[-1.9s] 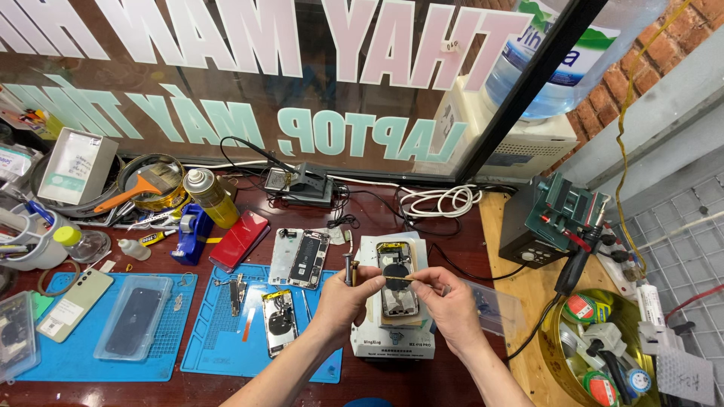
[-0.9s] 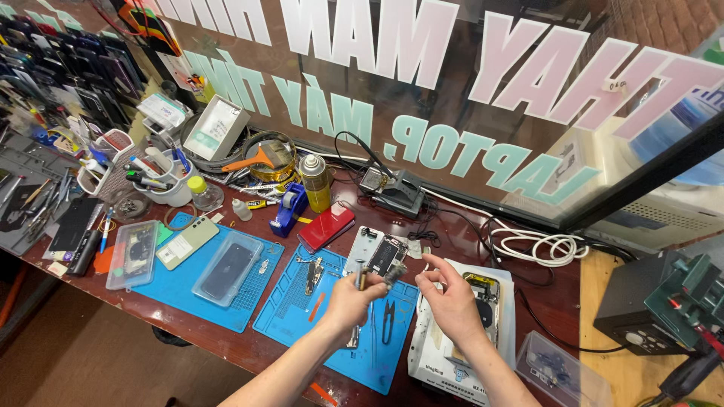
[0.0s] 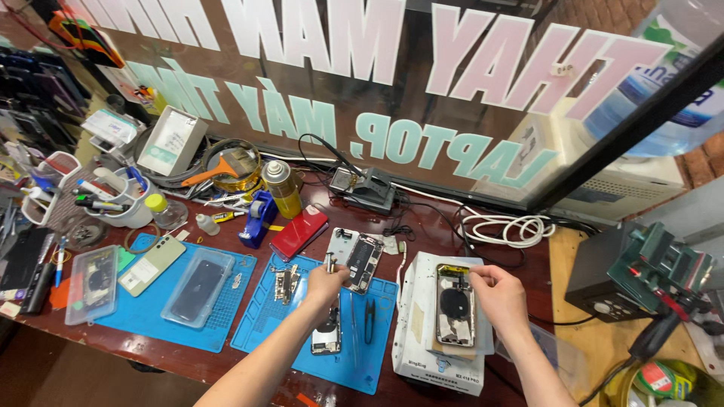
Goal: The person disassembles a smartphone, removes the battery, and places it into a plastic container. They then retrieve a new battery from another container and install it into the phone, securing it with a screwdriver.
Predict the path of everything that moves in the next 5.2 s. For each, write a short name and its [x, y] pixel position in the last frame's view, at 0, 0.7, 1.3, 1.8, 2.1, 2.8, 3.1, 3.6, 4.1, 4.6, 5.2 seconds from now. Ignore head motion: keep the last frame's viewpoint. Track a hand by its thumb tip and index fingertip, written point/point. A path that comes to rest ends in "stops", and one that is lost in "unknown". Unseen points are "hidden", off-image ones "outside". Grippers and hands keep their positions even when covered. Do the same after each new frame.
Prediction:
precision screwdriver: [329, 265] [419, 288] [459, 291] hidden hidden hidden hidden hidden [469, 304] [412, 293] [388, 296]
thin metal pry tool: hidden hidden [554, 401] outside outside outside [512, 404] [511, 387] outside hidden hidden
phone housing with white interior: [455, 305] [454, 300] [521, 324] [584, 399] outside [567, 395] [551, 363] [543, 343] stops
left hand: [349, 274]/[346, 273] [432, 310]/[424, 308] [477, 313]/[468, 305] [515, 337]/[521, 327] [513, 335]/[515, 331] [521, 337]/[524, 332] [527, 333]/[525, 331] [546, 338]/[537, 330] [478, 291]/[488, 296] [421, 302]/[426, 300] [384, 309]/[385, 304]
right hand: [474, 279]/[473, 273] [467, 311]/[471, 309] [531, 343]/[528, 344] outside outside outside [540, 372]/[540, 375] [535, 354]/[533, 356] [542, 364]/[539, 371] [425, 257]/[414, 258] [442, 293]/[434, 285]

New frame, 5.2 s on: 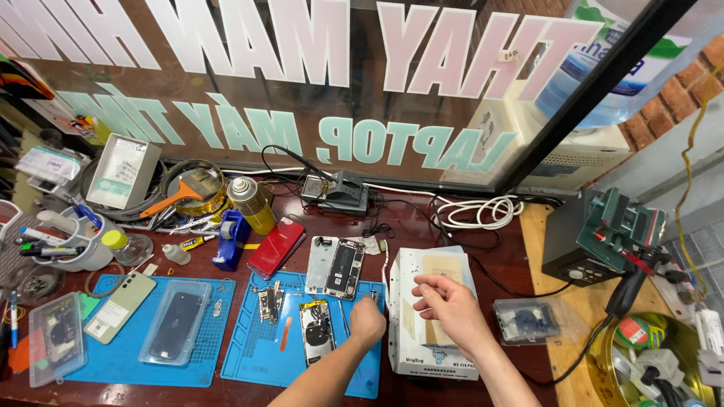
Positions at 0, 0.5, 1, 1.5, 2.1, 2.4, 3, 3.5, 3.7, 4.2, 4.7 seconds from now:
clear plastic case: [55, 339] [55, 339] [55, 339] [55, 339] [55, 339] [49, 339] [66, 301] [247, 268] [326, 270] [443, 286] [453, 293]
black phone housing: [60, 335] [60, 335] [60, 335] [60, 335] [60, 335] [51, 331] [68, 299] [247, 262] [325, 263] [441, 279] [450, 287]
left hand: [372, 313]/[372, 307] [371, 312]/[372, 308] [384, 310]/[375, 312] [328, 284]/[333, 291] [152, 293]/[148, 296] [82, 335]/[31, 338] [100, 333]/[50, 298] [230, 253]/[234, 252] [309, 257]/[308, 274] [425, 273]/[418, 283] [433, 282]/[413, 269]
right hand: [425, 288]/[415, 281] [428, 296]/[417, 290] [408, 303]/[398, 300] [320, 284]/[313, 283] [150, 271]/[154, 274] [141, 267]/[145, 276] [126, 297]/[138, 294] [269, 253]/[264, 246] [345, 257]/[337, 247] [561, 299]/[553, 307] [531, 316]/[532, 326]

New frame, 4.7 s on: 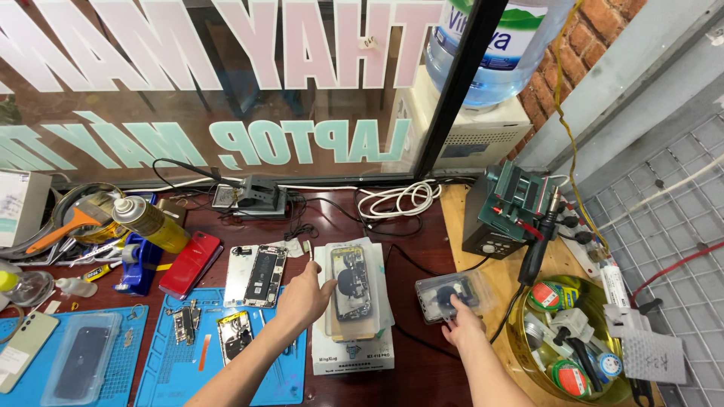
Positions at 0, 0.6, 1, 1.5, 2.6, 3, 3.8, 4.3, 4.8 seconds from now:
phone housing with white interior: [448, 296] [456, 300] [421, 247] [227, 268] [173, 309] [144, 288] [164, 318] [142, 350] [44, 340]
clear plastic case: [452, 295] [461, 300] [431, 250] [247, 264] [203, 305] [169, 283] [185, 311] [163, 341] [66, 332]
left hand: [335, 281]/[316, 270] [415, 316]/[413, 309] [384, 262]/[376, 253] [244, 257]/[254, 252] [208, 296]/[213, 287] [177, 275]/[182, 270] [192, 301]/[201, 290] [147, 319]/[176, 315] [57, 315]/[80, 310]
right hand: [452, 294]/[456, 304] [464, 298]/[467, 299] [449, 251]/[449, 245] [286, 257]/[273, 269] [248, 253]/[229, 263] [225, 271]/[215, 275] [239, 290]/[223, 299] [203, 276]/[184, 292] [131, 326]/[131, 333]

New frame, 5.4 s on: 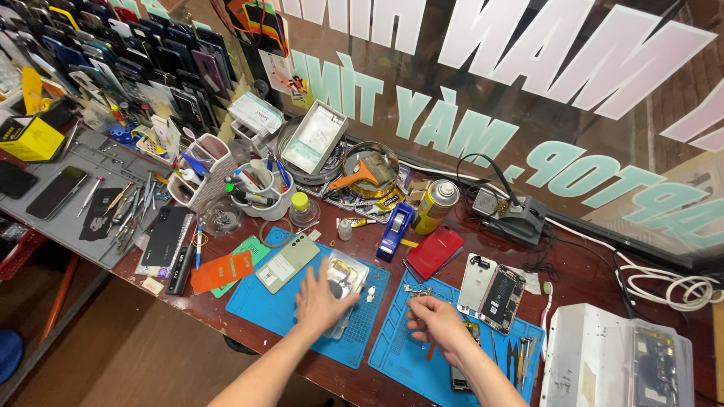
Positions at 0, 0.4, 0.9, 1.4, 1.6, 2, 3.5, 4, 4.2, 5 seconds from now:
clear plastic case: [340, 292] [338, 288] [328, 285] stops
clear plastic case: [656, 366] [656, 366] [656, 366] [656, 366] [656, 366] [637, 375] outside outside outside outside
black phone housing: [655, 366] [655, 366] [655, 366] [655, 366] [655, 366] [629, 364] [669, 378] stops
left hand: [352, 297]/[320, 259] [351, 308]/[330, 258] [345, 304]/[318, 258] [466, 293]/[463, 285] [530, 316]/[527, 311] [607, 350]/[587, 323] [674, 364]/[644, 365] [679, 329]/[651, 356] [648, 333]/[635, 336] [640, 364]/[633, 356]
right hand: [411, 302]/[406, 307] [402, 308]/[398, 315] [411, 307]/[406, 313] [553, 316]/[542, 307] [668, 354]/[658, 343] [649, 368]/[657, 361] [674, 374]/[678, 364] [715, 399]/[710, 362] outside [697, 389]/[687, 380]

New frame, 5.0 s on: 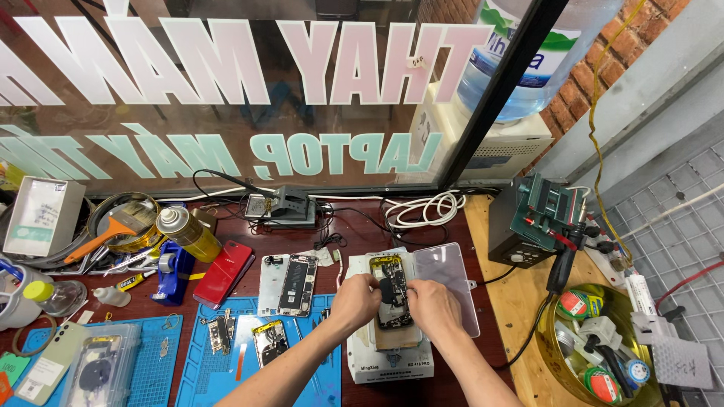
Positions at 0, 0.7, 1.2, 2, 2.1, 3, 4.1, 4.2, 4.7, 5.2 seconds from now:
black phone housing: [391, 292] [393, 290] [391, 287] [367, 284] [363, 284] [374, 293] [374, 287] [375, 289] [371, 291] [377, 303]
left hand: [374, 291]/[376, 286] [371, 305]/[377, 294] [382, 286]/[389, 282] [358, 282]/[367, 278] [353, 281]/[363, 277] [363, 290]/[373, 287] [367, 280]/[373, 274] [369, 283]/[374, 274] [375, 272]/[374, 271] [375, 281]/[376, 284]
right hand: [410, 289]/[409, 285] [407, 283]/[408, 286] [405, 286]/[413, 270] [395, 276]/[397, 271] [403, 278]/[405, 275] [384, 295]/[392, 278] [395, 297]/[391, 276] [400, 297]/[396, 278] [392, 303]/[391, 283] [385, 279]/[396, 262]

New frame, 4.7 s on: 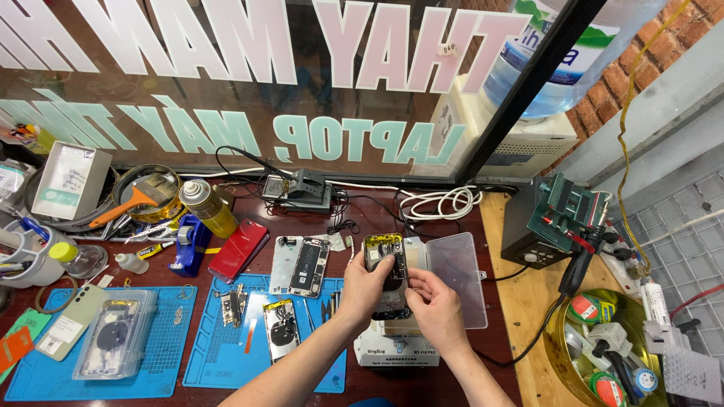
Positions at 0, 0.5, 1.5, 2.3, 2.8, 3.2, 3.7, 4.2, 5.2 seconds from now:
precision screwdriver: [334, 305] [334, 305] [334, 305] [334, 305] [334, 305] [334, 305] hidden hidden [442, 256]
black phone housing: [387, 276] [392, 289] [393, 293] [391, 293] [379, 277] [330, 262] [279, 289] [256, 291] [381, 293]
left hand: [391, 258]/[391, 257] [391, 267]/[391, 271] [390, 262]/[394, 274] [388, 260]/[396, 272] [381, 247]/[385, 256] [331, 254]/[333, 247] [279, 282]/[281, 269] [256, 276]/[280, 266] [374, 285]/[385, 274]
right hand: [407, 290]/[406, 270] [401, 265]/[413, 250] [409, 264]/[411, 255] [411, 267]/[407, 253] [417, 265]/[415, 254] [384, 276]/[380, 266] [341, 308]/[345, 304] [342, 306]/[349, 300] [440, 259]/[466, 232]

